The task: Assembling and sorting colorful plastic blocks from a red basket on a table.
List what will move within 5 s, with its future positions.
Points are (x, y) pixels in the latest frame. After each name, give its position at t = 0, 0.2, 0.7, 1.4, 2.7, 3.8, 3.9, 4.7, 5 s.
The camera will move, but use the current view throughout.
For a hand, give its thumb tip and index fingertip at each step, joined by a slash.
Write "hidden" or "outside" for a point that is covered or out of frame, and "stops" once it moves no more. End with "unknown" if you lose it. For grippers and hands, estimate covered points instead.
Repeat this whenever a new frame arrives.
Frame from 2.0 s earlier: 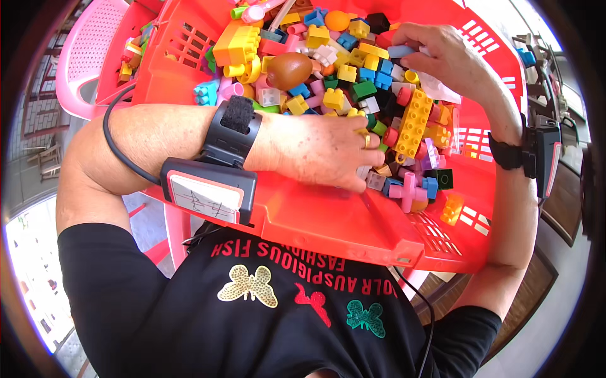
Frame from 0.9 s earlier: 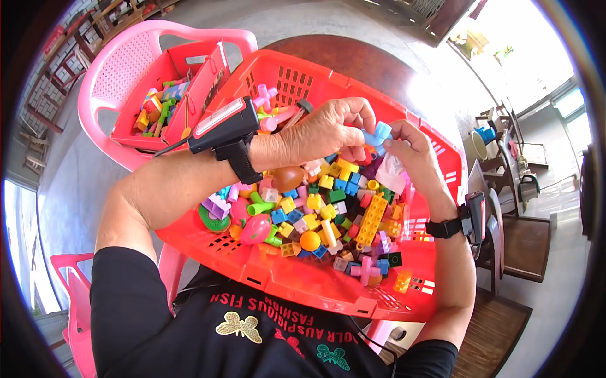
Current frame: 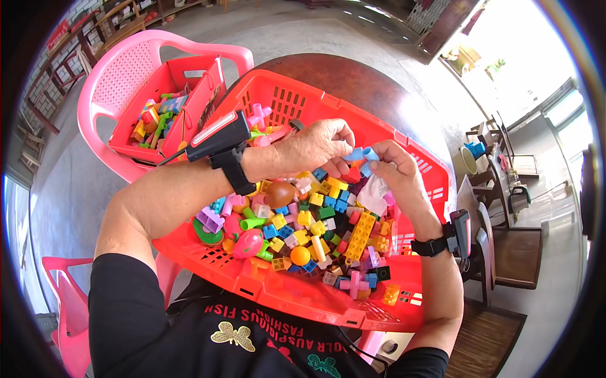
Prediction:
light blue pipe piece: (369, 159) (366, 162) (371, 155) (382, 146) (365, 163) (346, 178) (346, 178) (334, 152) (322, 153)
light blue elbow pipe: (354, 154) (352, 142) (354, 144) (359, 148) (355, 149) hidden hidden hidden hidden
white tissue: (374, 195) (372, 196) (374, 194) (384, 189) (377, 199) (358, 215) (359, 216) (380, 198) hidden
left hand: (353, 146)/(352, 147) (355, 151)/(354, 148) (356, 149)/(354, 153) (362, 151)/(358, 159) (358, 154)/(346, 150) (366, 149)/(350, 187) (366, 149)/(350, 188) (336, 154)/(338, 141) (301, 133)/(301, 127)
right hand: (371, 164)/(369, 157) (367, 169)/(367, 158) (371, 163)/(370, 155) (386, 150)/(384, 140) (364, 174)/(364, 157) (349, 185)/(348, 175) (349, 186)/(348, 176) (366, 162)/(364, 158) (348, 192)/(347, 183)

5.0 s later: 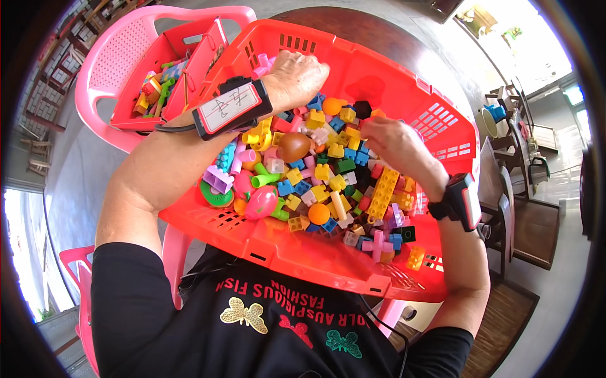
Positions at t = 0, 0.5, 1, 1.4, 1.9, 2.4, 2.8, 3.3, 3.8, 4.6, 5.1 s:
light blue pipe piece: (339, 94) (314, 96) stops
yellow wheel-shaped connector: hidden hidden (367, 132) (372, 128) (372, 127) (386, 119) (384, 122) (387, 116) (402, 105) (392, 115) (389, 123)
yellow square block: hidden hidden hidden hidden (334, 74) (333, 96) (335, 96) (326, 122) stops
pale yellow tube: (339, 205) (339, 205) (339, 205) (339, 205) (339, 205) (339, 205) (339, 205) (339, 205) (339, 205) (359, 162) (373, 131)
white tissue: hidden hidden hidden hidden hidden (411, 153) (411, 154) (412, 149) (416, 142) (412, 150) (410, 159)
left hand: (313, 83)/(313, 76) (319, 142)/(328, 132) (323, 109)/(335, 102) (319, 118)/(328, 113) (327, 81)/(332, 62) (328, 100)/(329, 81) (338, 107)/(325, 88) (317, 92)/(322, 84) (316, 63)/(320, 59) (336, 210)/(336, 205) (372, 133)/(365, 118)
right hand: (369, 144)/(367, 135) (363, 149)/(355, 142) (377, 138)/(366, 124) (386, 133)/(381, 122) (371, 137)/(382, 126) (391, 124)/(395, 112) (389, 128)/(393, 116) (393, 123)/(397, 111) (402, 109)/(413, 102) (391, 118)/(399, 106) (384, 133)/(391, 116)

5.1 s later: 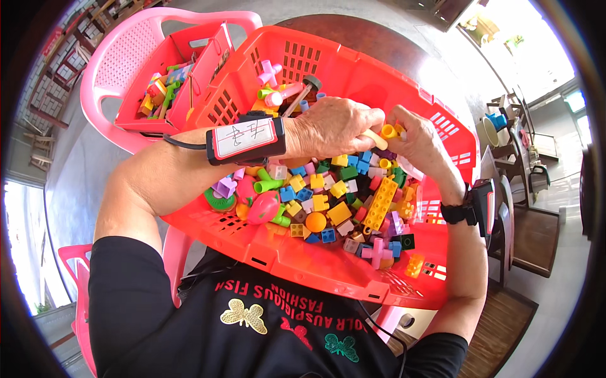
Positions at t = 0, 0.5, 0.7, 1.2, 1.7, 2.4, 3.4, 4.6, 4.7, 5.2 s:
yellow wheel-shaped connector: (391, 131) (389, 134) (389, 134) (389, 137) (390, 136) (388, 134) (387, 145) (398, 156) (397, 155) (393, 154)
pale yellow tube: (375, 139) (376, 128) (376, 133) (380, 138) (379, 131) (376, 127) (377, 118) (385, 138) stops
yellow pipe piece: hidden hidden hidden hidden hidden hidden (346, 89) (368, 122) (370, 123) (374, 128)
white tissue: (410, 167) (405, 172) (402, 174) (398, 177) (411, 169) (407, 165) (406, 167) (409, 175) (408, 176) (401, 178)
left hand: (374, 141)/(367, 126) (376, 127)/(367, 115) (376, 137)/(371, 123) (381, 150)/(393, 120) (340, 129)/(354, 114) (271, 144)/(268, 140) (356, 79)/(351, 76) (382, 112)/(369, 121) (380, 105)/(370, 116) (381, 107)/(377, 116)
right hand: (386, 142)/(393, 124) (379, 147)/(387, 131) (375, 148)/(383, 132) (376, 150)/(379, 132) (385, 146)/(382, 128) (384, 146)/(388, 132) (381, 134)/(389, 130) (382, 133)/(394, 135) (385, 124)/(394, 132) (391, 119)/(393, 130)

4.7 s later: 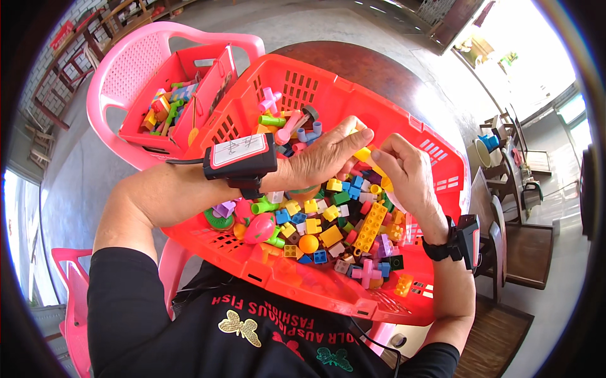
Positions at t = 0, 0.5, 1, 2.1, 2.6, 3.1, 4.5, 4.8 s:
yellow wheel-shaped connector: (386, 181) (383, 180) (380, 176) (326, 41) (212, 64) hidden hidden hidden
pale yellow tube: (376, 167) (375, 168) (372, 163) (311, 50) (201, 71) hidden hidden hidden
yellow pipe piece: (362, 152) (365, 157) (360, 150) (291, 73) hidden hidden hidden hidden
left hand: (371, 136)/(363, 145) (372, 138)/(369, 145) (378, 140)/(369, 146) (310, 58)/(307, 56) (201, 77)/(194, 75) (185, 83)/(179, 76) (278, 100)/(279, 96) (272, 104)/(275, 102)
right hand: (376, 153)/(384, 160) (382, 148)/(383, 158) (378, 140)/(375, 142) (379, 176)/(385, 163) (386, 178)/(381, 161) (383, 184)/(380, 163) (384, 172)/(379, 160) (384, 173)/(379, 161)

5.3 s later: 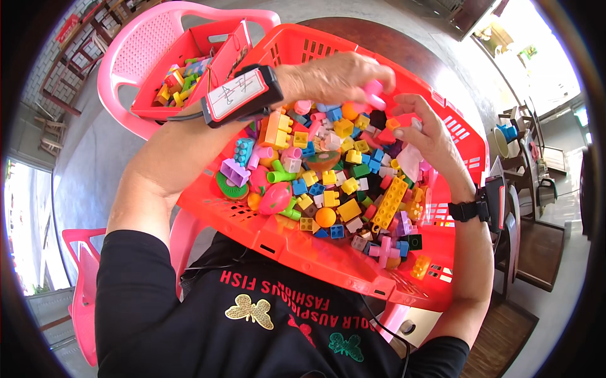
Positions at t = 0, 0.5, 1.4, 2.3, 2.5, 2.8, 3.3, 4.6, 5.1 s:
pink cross connector: (373, 94) (383, 134) (393, 127) (401, 115) (400, 115) (399, 118) (396, 118) (405, 114) (404, 103)
pink tube: hidden hidden hidden (370, 98) (373, 110) (376, 117) (372, 120) (384, 127) (384, 120)
white tissue: (410, 161) (403, 170) (414, 163) (411, 155) (409, 155) (407, 158) (407, 159) (423, 158) hidden
left hand: (372, 97)/(382, 85) (384, 127)/(385, 114) (330, 108)/(340, 104) (378, 76)/(380, 71) (383, 87)/(385, 80) (387, 94)/(389, 88) (390, 99)/(389, 92) (400, 105)/(393, 100) (392, 96)/(387, 91)
right hand: (395, 132)/(398, 107) (386, 141)/(387, 119) (399, 135)/(399, 116) (401, 125)/(405, 111) (400, 125)/(404, 110) (397, 126)/(401, 110) (395, 127)/(400, 112) (410, 119)/(419, 95) (384, 137)/(388, 106)

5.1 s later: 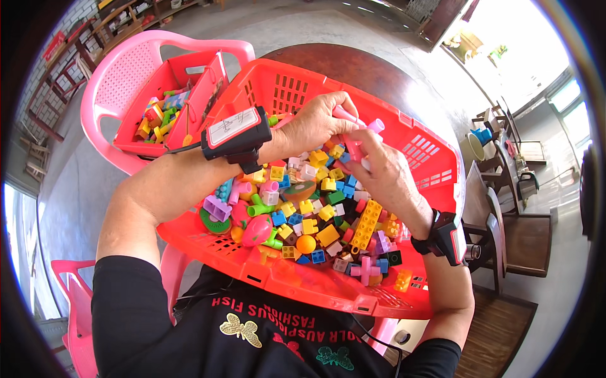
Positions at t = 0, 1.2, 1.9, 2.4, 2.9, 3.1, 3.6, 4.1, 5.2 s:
pink cross connector: (371, 129) (360, 131) (358, 135) (354, 139) (354, 145) (354, 147) (352, 163) (365, 148) (369, 145)
pink tube: (345, 116) hidden hidden hidden hidden hidden hidden (346, 132) (350, 125)
pink tube: (353, 148) (396, 129) (391, 134) (377, 143) (373, 148) (373, 151) hidden hidden hidden
white tissue: hidden (397, 166) (392, 170) (396, 183) (394, 192) (394, 194) (397, 193) stops
left hand: (359, 125)/(354, 120) (360, 135)/(358, 137) (359, 140)/(357, 144) (357, 144)/(353, 148) (360, 152)/(353, 152) (359, 156)/(352, 156) (342, 169)/(347, 155) (335, 145)/(339, 128) (285, 148)/(290, 146)
right hand: (354, 165)/(356, 135) (391, 132)/(399, 124) (386, 136)/(390, 131) (378, 151)/(384, 151) (369, 154)/(377, 152) (370, 157)/(377, 152) (353, 173)/(362, 165) (373, 159)/(378, 149) (374, 157)/(379, 147)

